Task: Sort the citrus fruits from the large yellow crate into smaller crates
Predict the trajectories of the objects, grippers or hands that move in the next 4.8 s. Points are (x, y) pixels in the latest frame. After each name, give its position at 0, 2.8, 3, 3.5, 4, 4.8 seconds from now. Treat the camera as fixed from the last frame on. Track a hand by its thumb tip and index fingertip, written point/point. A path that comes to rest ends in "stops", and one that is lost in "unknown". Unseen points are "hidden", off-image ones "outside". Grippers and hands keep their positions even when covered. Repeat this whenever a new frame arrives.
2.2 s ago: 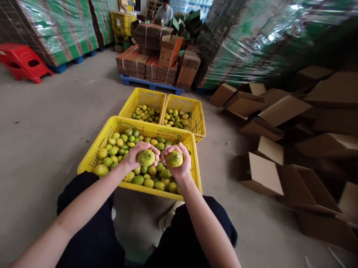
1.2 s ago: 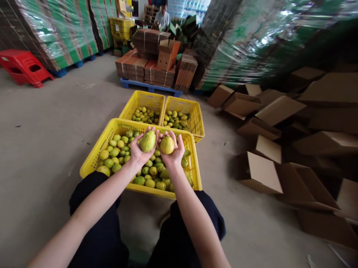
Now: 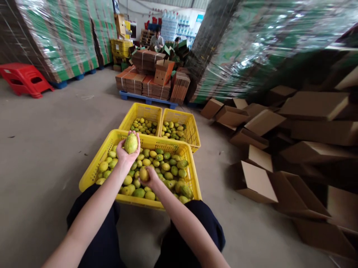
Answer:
small yellow lemon with green patch: hidden (127, 189) (129, 190) (128, 154) (118, 146) (146, 152)
left hand: (127, 140)/(129, 130) (134, 182)/(133, 180) (132, 189)/(130, 187) (127, 144)/(135, 150) (113, 138)/(122, 142) (149, 148)/(149, 145)
right hand: (142, 163)/(143, 169) (159, 190)/(160, 183) (157, 186)/(158, 179) (146, 190)/(147, 187) (126, 185)/(128, 177) (164, 160)/(165, 154)

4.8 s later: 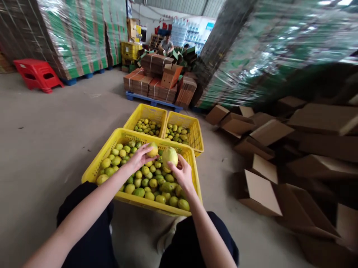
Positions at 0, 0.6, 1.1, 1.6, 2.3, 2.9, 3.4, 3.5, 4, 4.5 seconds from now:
small yellow lemon with green patch: (152, 150) (165, 144) (157, 151) (158, 149) (153, 145) (150, 149) (149, 150) (149, 150) (148, 152) (152, 149)
large pale yellow lemon: (169, 158) (179, 149) (172, 157) (173, 150) (171, 152) (168, 155) (172, 159) stops
left hand: (154, 145)/(154, 143) (169, 151)/(169, 142) (157, 143)/(160, 152) (158, 154)/(155, 141) (150, 138)/(156, 138) (151, 138)/(157, 143) (150, 140)/(156, 146) (150, 141)/(156, 145) (152, 142)/(152, 143) (150, 145)/(156, 145)
right hand: (169, 159)/(170, 153) (176, 155)/(185, 143) (177, 150)/(167, 157) (175, 152)/(179, 143) (177, 148)/(173, 146) (172, 149)/(168, 148) (176, 150)/(172, 150) (175, 149)/(168, 150) (174, 151)/(170, 152) (173, 151)/(171, 152)

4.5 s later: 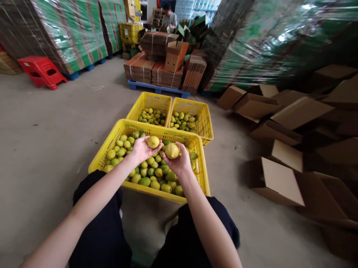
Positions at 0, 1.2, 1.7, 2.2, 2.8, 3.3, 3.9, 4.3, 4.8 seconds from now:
small yellow lemon with green patch: (153, 141) (161, 139) (170, 146) (179, 145) (174, 146) (173, 148) (164, 149) (168, 147) (174, 151)
large pale yellow lemon: (172, 150) (165, 151) (159, 151) (163, 146) (161, 141) (158, 144) (148, 138) (153, 138) (151, 140)
left hand: (150, 137)/(157, 136) (160, 137)/(162, 133) (162, 146)/(163, 135) (167, 159)/(162, 135) (154, 143)/(166, 133) (163, 155)/(160, 131) (145, 125)/(156, 136) (147, 130)/(156, 133) (149, 132)/(158, 132)
right hand: (174, 142)/(173, 143) (168, 141)/(167, 137) (167, 142)/(160, 141) (185, 138)/(167, 136) (163, 149)/(176, 133) (173, 142)/(173, 145) (170, 139)/(161, 148) (172, 141)/(168, 143) (180, 136)/(174, 144)

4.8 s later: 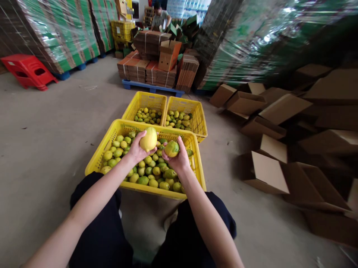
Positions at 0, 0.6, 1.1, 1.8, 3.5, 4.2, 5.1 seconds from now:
small yellow lemon with green patch: (171, 149) (173, 151) (171, 149) (149, 148) hidden hidden hidden
large pale yellow lemon: (148, 139) (147, 139) (146, 141) (134, 137) hidden hidden hidden
ridged yellow-green lemon: hidden hidden hidden hidden hidden (124, 175) (125, 144)
left hand: (147, 131)/(156, 131) (144, 128)/(152, 130) (143, 135)/(150, 132) (135, 129)/(137, 131) (153, 153)/(152, 153) (138, 166)/(134, 162) (125, 134)/(135, 142)
right hand: (176, 134)/(171, 142) (177, 140)/(168, 142) (171, 141)/(169, 143) (144, 139)/(144, 145) (162, 180)/(161, 175) (160, 171)/(160, 165) (143, 183)/(140, 179)

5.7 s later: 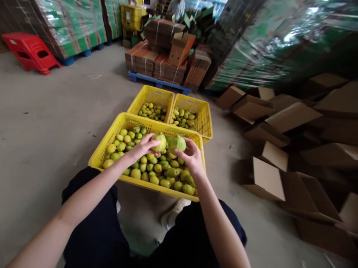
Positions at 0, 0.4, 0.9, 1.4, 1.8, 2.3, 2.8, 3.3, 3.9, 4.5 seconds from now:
ridged yellow-green lemon: (159, 142) (169, 146) (167, 142) (164, 146) (163, 141) (158, 136) (163, 136) (157, 138) (159, 143) (161, 143)
large green lemon: (177, 144) (185, 144) (182, 141) (181, 147) (178, 143) (183, 142) (182, 151) (184, 149) (178, 150) (176, 149)
left hand: (161, 142)/(161, 138) (173, 154)/(168, 137) (170, 151)/(165, 134) (167, 142)/(164, 139) (161, 131)/(163, 138) (157, 127)/(161, 131) (157, 129)/(164, 130) (154, 128)/(163, 135) (161, 134)/(164, 135) (159, 131)/(167, 134)
right hand: (173, 149)/(177, 139) (183, 149)/(188, 136) (181, 147)/(188, 134) (177, 148)/(180, 140) (183, 138)/(178, 139) (191, 137)/(182, 137) (189, 135)/(180, 141) (189, 137)/(182, 141) (178, 139)/(177, 141) (181, 139)/(176, 140)

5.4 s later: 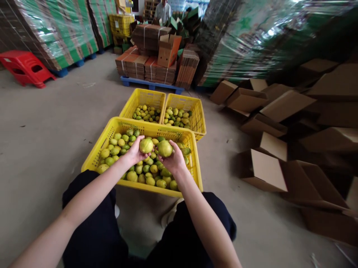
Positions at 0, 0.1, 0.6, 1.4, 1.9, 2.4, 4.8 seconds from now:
ridged yellow-green lemon: (146, 146) (148, 145) (149, 138) (153, 140) (145, 141) (147, 141) hidden
large green lemon: (165, 148) (163, 148) (164, 140) (168, 141) (165, 147) (173, 145) hidden
left hand: (144, 137)/(154, 142) (145, 137)/(154, 142) (154, 148)/(151, 131) (148, 136)/(152, 132) (144, 131)/(153, 136) (145, 135)/(150, 128) (130, 166)/(131, 170)
right hand: (169, 141)/(163, 143) (167, 142)/(162, 143) (159, 145)/(168, 135) (161, 140)/(164, 139) (170, 137)/(163, 140) (180, 135)/(173, 133) unknown

